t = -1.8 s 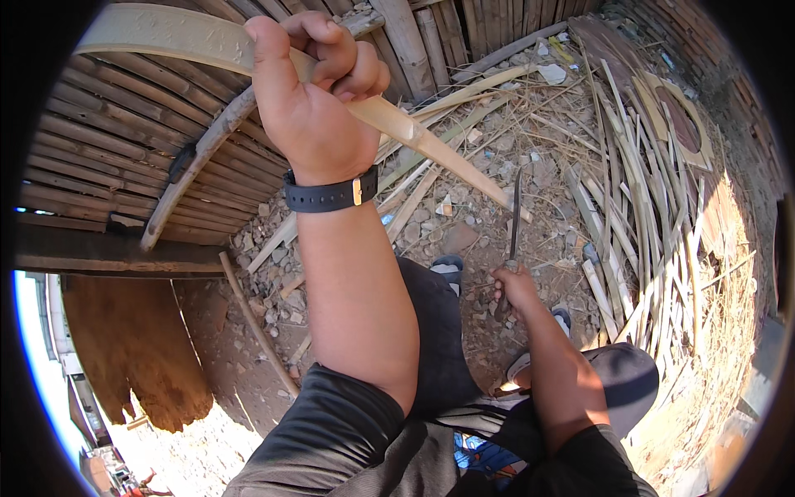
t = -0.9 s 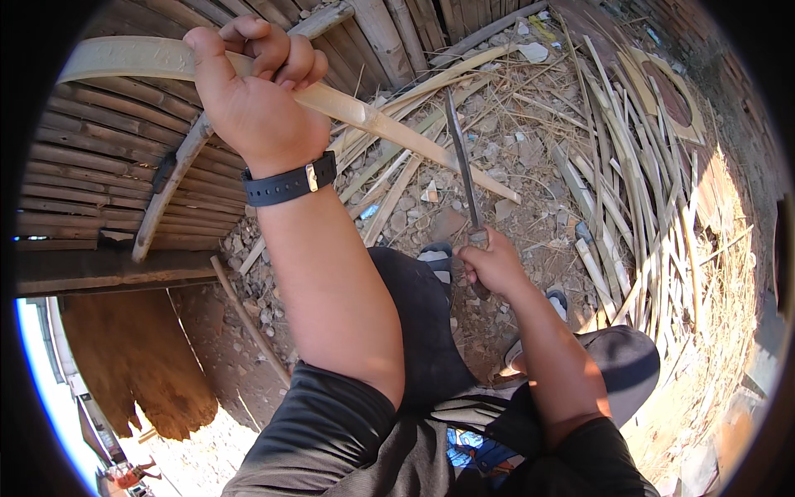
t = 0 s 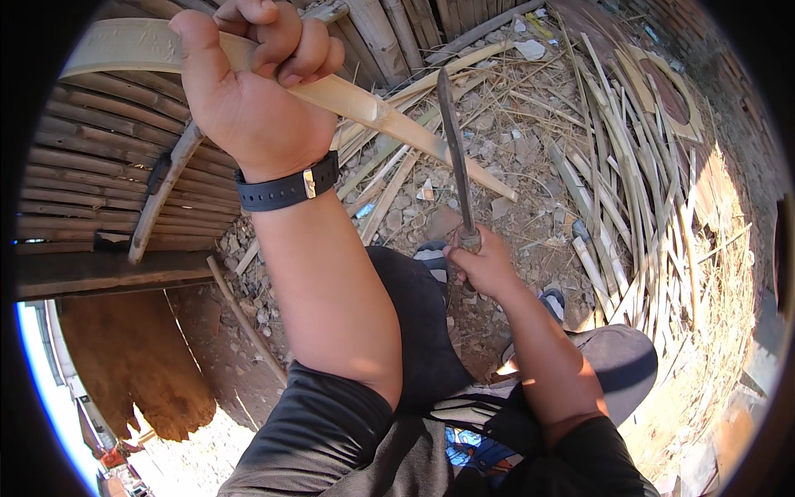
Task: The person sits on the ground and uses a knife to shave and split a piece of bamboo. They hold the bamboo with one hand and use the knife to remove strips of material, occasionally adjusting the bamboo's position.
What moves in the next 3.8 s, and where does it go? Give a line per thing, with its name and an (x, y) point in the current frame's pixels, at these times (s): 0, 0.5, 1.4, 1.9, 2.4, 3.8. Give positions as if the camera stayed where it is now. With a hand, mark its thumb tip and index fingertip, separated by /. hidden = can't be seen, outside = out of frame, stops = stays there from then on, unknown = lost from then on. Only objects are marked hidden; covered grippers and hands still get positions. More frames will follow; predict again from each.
long pale bamboo strip: (378, 114) (412, 117) (406, 125) (490, 146) (460, 133) (391, 122)
dark-bladed machete: (458, 164) (471, 160) (444, 157) (490, 178) (507, 198) (482, 184)
left hand: (172, 33)/(256, 22) (173, 28)/(251, 27) (159, 56)/(229, 52) (147, 60)/(260, 81) (175, 27)/(253, 12) (189, 29)/(259, 9)
right hand: (454, 251)/(460, 244) (462, 248)/(467, 244) (461, 245)/(469, 231) (479, 245)/(482, 238) (480, 247)/(481, 243) (465, 250)/(470, 238)

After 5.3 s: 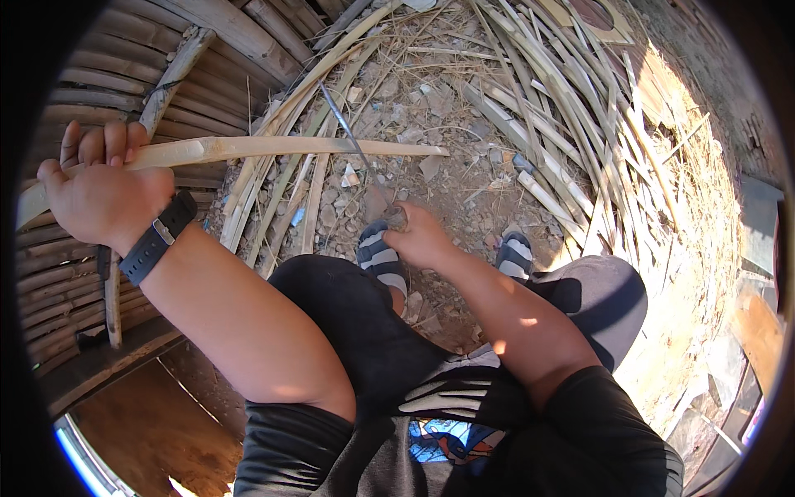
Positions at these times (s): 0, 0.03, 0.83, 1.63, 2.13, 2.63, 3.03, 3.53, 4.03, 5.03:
long pale bamboo strip: (255, 147) (258, 146) (266, 146) (277, 121) (296, 68) (310, 70) (299, 61) (312, 78) (315, 99) (297, 113)
dark-bladed machete: (360, 153) (352, 157) (363, 154) (376, 102) (461, 49) (464, 49) (453, 37) (406, 70) (481, 51) (446, 52)
left hand: (53, 164)/(84, 122) (53, 166)/(84, 124) (58, 166)/(90, 128) (38, 260)/(46, 239) (45, 319)/(49, 310) (43, 315)/(44, 304) (44, 327)/(46, 316) unknown
right hand: (389, 231)/(392, 216) (395, 232)/(399, 218) (395, 229)/(402, 213) (423, 193)/(427, 165) (523, 131)/(525, 107) (532, 124)/(532, 92) (529, 123)/(526, 96) (506, 144)/(497, 112) (528, 139)/(524, 109) (503, 154)/(504, 130)

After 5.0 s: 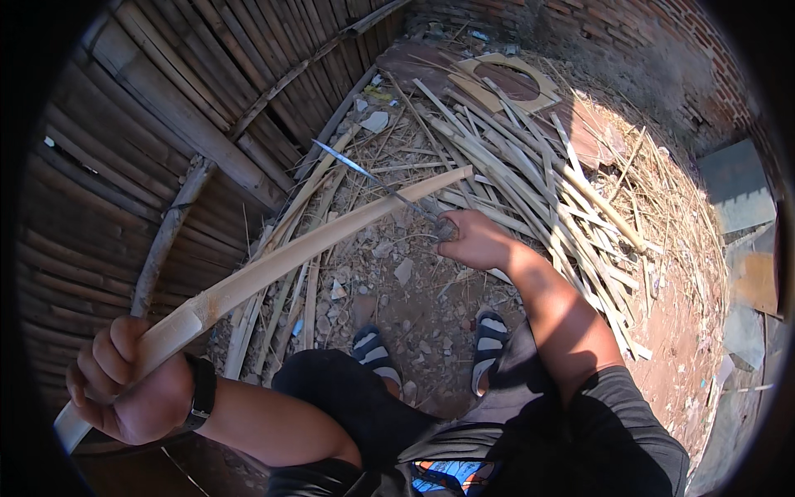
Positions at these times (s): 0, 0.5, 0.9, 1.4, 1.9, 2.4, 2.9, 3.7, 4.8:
long pale bamboo strip: (291, 256) (302, 225) (297, 233) (298, 237) (343, 203) (430, 179) (431, 203) (375, 197) (384, 206)
dark-bladed machete: (383, 185) (397, 148) (361, 187) (448, 150) (490, 148) (509, 123) (449, 114) (439, 134) (371, 219)
left hand: (86, 405)/(92, 401) (88, 334)/(95, 335) (112, 287)/(122, 277) (121, 277)/(134, 267) (154, 217)/(184, 183) (370, 223)/(335, 177) (358, 266)/(346, 245) (330, 252)/(306, 256) (343, 266)/(320, 272)
right hand: (437, 253)/(438, 233) (436, 231)/(441, 214) (426, 258)/(429, 235) (441, 215)/(440, 214) (466, 188)/(464, 187) (488, 175)/(486, 174) (443, 204)/(445, 201) (470, 205)/(476, 190) (446, 253)/(455, 227)

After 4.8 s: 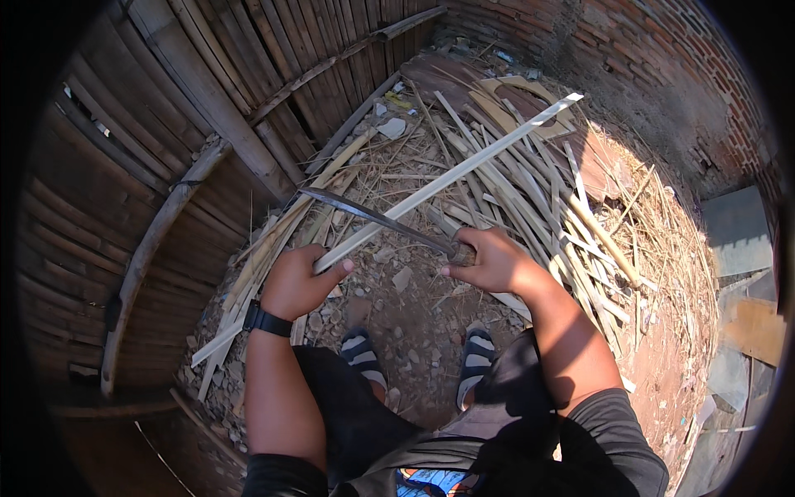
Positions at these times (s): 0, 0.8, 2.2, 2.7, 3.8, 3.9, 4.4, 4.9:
long pale bamboo strip: (400, 210) (393, 202) (401, 206) (406, 204) (409, 197) (413, 197) (393, 192) (389, 228)
dark-bladed machete: (385, 221) (380, 222) (422, 179) (400, 212) (496, 137) (452, 157) (418, 185) (483, 166)
left hand: (352, 264)/(327, 266) (356, 264)/(324, 262) (350, 256)/(324, 254) (344, 251)/(319, 250) (350, 250)/(325, 251) (354, 251)/(329, 252) (359, 242)/(333, 244) (377, 254)/(357, 248)
right hand: (454, 265)/(465, 241) (449, 256)/(457, 238) (464, 241)/(469, 221) (468, 249)/(475, 231) (505, 208)/(509, 198) (494, 218)/(497, 204) (492, 218)/(495, 206) (483, 218)/(493, 212)

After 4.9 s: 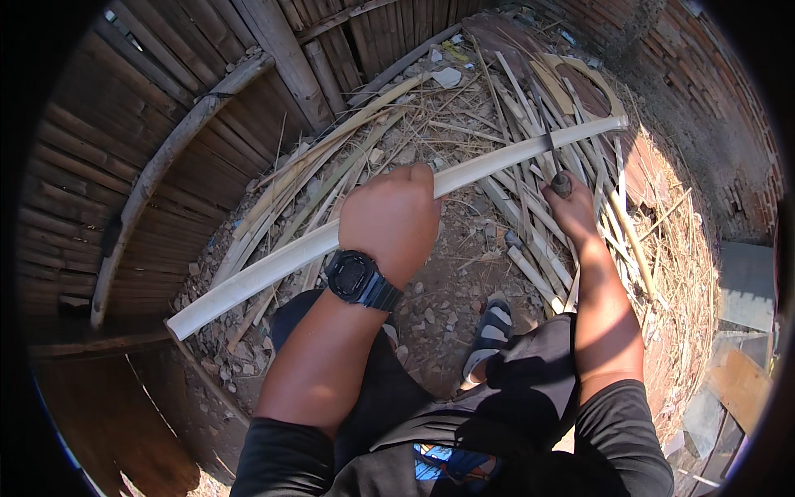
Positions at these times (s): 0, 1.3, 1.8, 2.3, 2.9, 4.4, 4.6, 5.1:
long pale bamboo strip: (457, 176) (451, 161) (458, 155) (459, 152) (453, 153) (451, 143) (451, 145) (471, 166)
dark-bladed machete: (549, 137) (541, 119) (534, 117) (471, 146) (539, 130) (473, 149) (558, 118) (545, 119)
left hand: (437, 202)/(416, 191) (409, 196)/(381, 191) (410, 195)/(383, 186) (409, 195)/(381, 188) (412, 189)/(382, 182) (408, 178)/(369, 166) (411, 178)/(372, 164) (416, 205)/(378, 195)
right hand: (539, 189)/(548, 186) (536, 189)/(543, 180) (536, 194)/(544, 183) (524, 208)/(532, 193) (541, 198)/(547, 187) (536, 203)/(551, 193) (553, 198)/(562, 184) (543, 194)/(551, 190)

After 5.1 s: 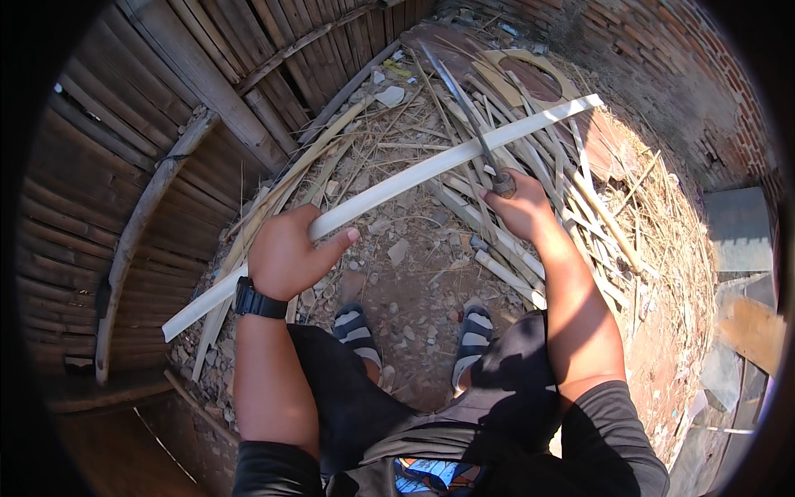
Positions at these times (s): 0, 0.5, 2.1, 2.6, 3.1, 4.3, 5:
long pale bamboo strip: (393, 186) (388, 186) (379, 175) (377, 186) (377, 187) (380, 163) (378, 173)
dark-bladed machete: (470, 119) (383, 179) (506, 106) (464, 121) (428, 149) (498, 107) (393, 176)
left hand: (345, 236)/(313, 233) (355, 247)/(324, 243) (340, 238)/(309, 234) (344, 240)/(311, 235) (345, 238)/(311, 235) (336, 210)/(294, 210) (337, 217)/(296, 217)
right hand: (481, 195)/(491, 188) (455, 221)/(466, 206) (495, 180)/(503, 178) (475, 199)/(484, 189) (471, 209)/(481, 192) (501, 186)/(510, 177) (470, 209)/(480, 191)

